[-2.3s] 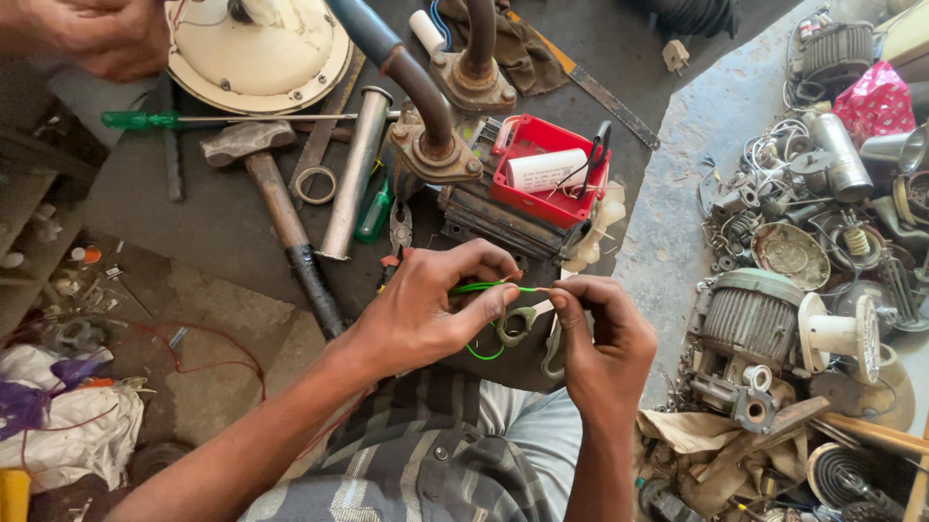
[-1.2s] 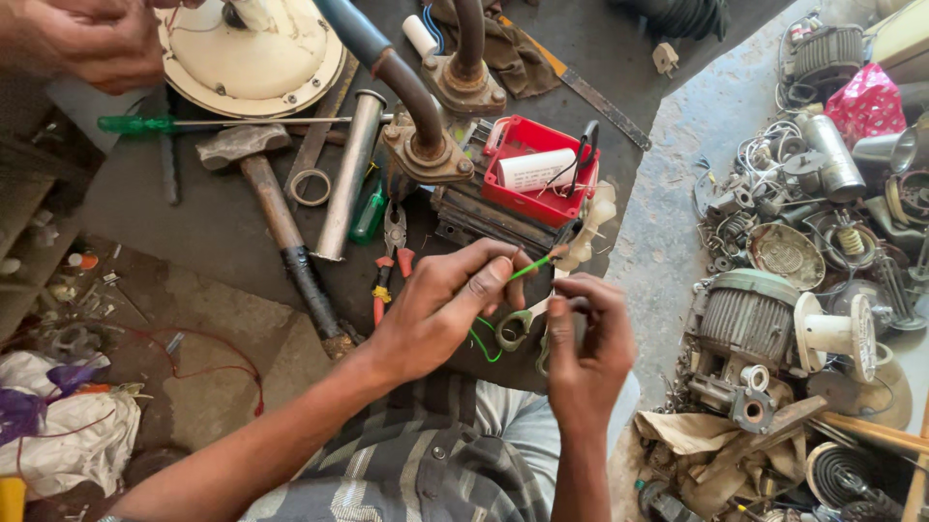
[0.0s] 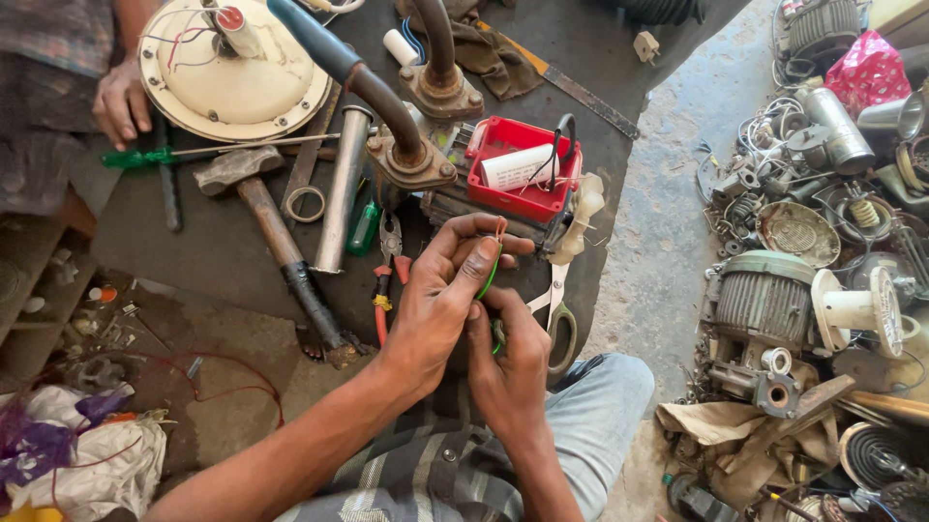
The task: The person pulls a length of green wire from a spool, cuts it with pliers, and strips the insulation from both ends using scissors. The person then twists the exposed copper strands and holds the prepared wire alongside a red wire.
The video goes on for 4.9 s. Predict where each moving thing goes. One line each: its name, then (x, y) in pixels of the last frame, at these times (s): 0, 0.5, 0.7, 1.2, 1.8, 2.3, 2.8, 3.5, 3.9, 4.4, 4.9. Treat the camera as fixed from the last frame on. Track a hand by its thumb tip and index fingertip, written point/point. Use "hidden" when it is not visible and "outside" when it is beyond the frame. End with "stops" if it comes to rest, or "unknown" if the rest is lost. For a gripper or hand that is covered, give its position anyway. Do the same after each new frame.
short green wire: (491, 278) (496, 242) (494, 230) (494, 230) (459, 314) (467, 323) (497, 239) (462, 319) (470, 334) (493, 344) (492, 333)
left hand: (490, 243)/(506, 228) (497, 253)/(497, 240) (489, 236)/(493, 236) (490, 233)/(496, 235) (474, 246)/(482, 247) (489, 256)/(496, 251) (489, 253)/(483, 243) (470, 236)/(479, 256) (467, 240)/(479, 257) (484, 273)/(501, 291) (497, 284)/(505, 275)
right hand: (474, 306)/(477, 295) (481, 287)/(485, 267) (471, 277)/(479, 260) (469, 273)/(477, 255) (486, 282)/(497, 275) (532, 250)/(517, 233) (529, 236)/(519, 214) (572, 255)/(578, 241) (575, 274)/(579, 262) (515, 270)/(531, 239) (515, 263)/(560, 222)

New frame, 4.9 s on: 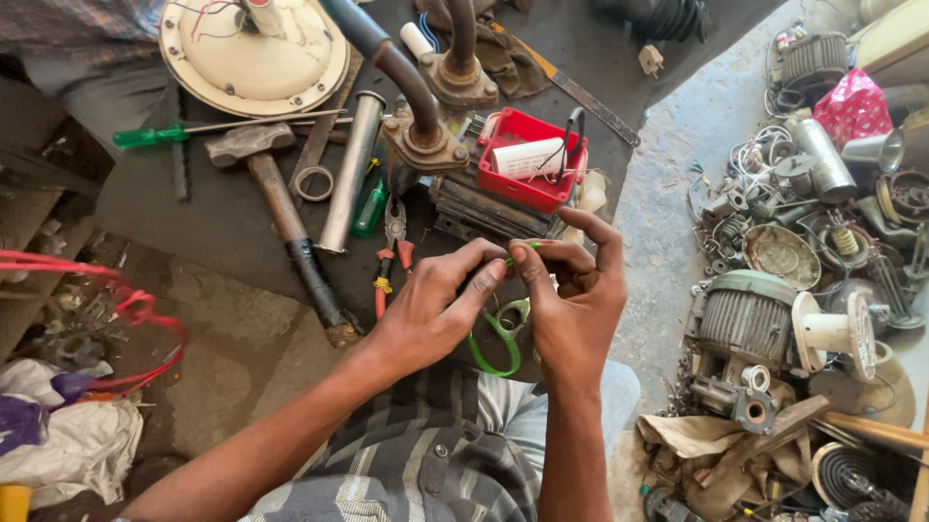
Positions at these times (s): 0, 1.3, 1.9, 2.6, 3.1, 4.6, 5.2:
short green wire: (491, 316) (244, 461) (263, 395) (376, 347) (368, 349) stops
long red wire: (131, 302) (89, 478) (176, 423) (338, 386) stops
left hand: (499, 268)/(506, 261) (237, 442)/(243, 449) (283, 391)/(296, 411) (385, 350)/(373, 351) stops
right hand: (517, 250)/(562, 214) (337, 366)/(320, 378) (415, 348)/(418, 349) (486, 349)/(497, 366) (496, 343)/(509, 351) (481, 346)/(473, 344) (487, 342)/(482, 338)

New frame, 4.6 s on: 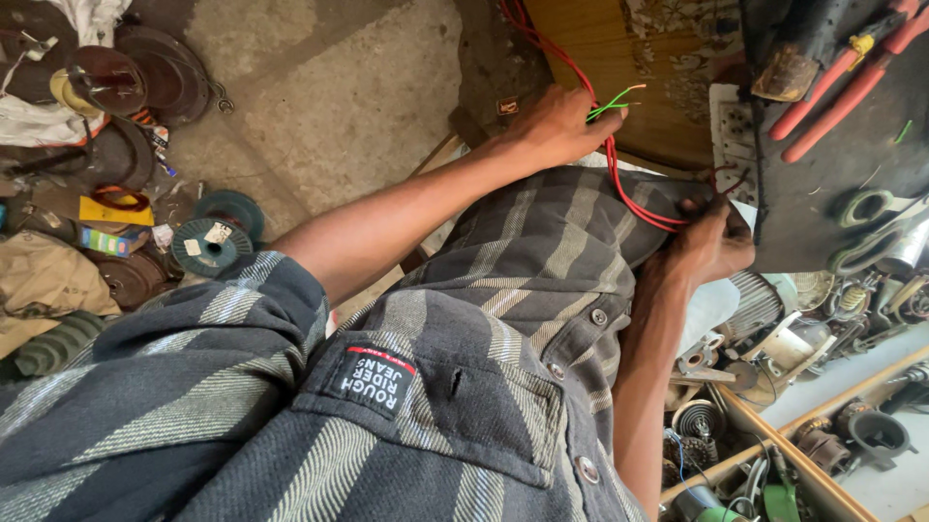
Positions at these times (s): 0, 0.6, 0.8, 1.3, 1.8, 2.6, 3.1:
short green wire: (598, 110) (606, 112) (623, 95) (634, 93) (638, 81) (587, 69) (580, 86)
long red wire: (598, 116) (605, 116) (621, 103) (635, 85) (638, 76) (567, 44) (553, 45)
left hand: (625, 114)/(583, 123) (634, 116)/(597, 117) (655, 100)/(599, 108) (671, 95)/(629, 95) (667, 88)/(616, 90) (615, 78)/(553, 99) (612, 95)/(547, 112)
right hand: (723, 196)/(710, 187) (719, 196)/(717, 188) (712, 186)/(713, 177) (728, 184)/(725, 183) (731, 171)/(733, 168) (683, 173)/(665, 162) (676, 170)/(661, 154)

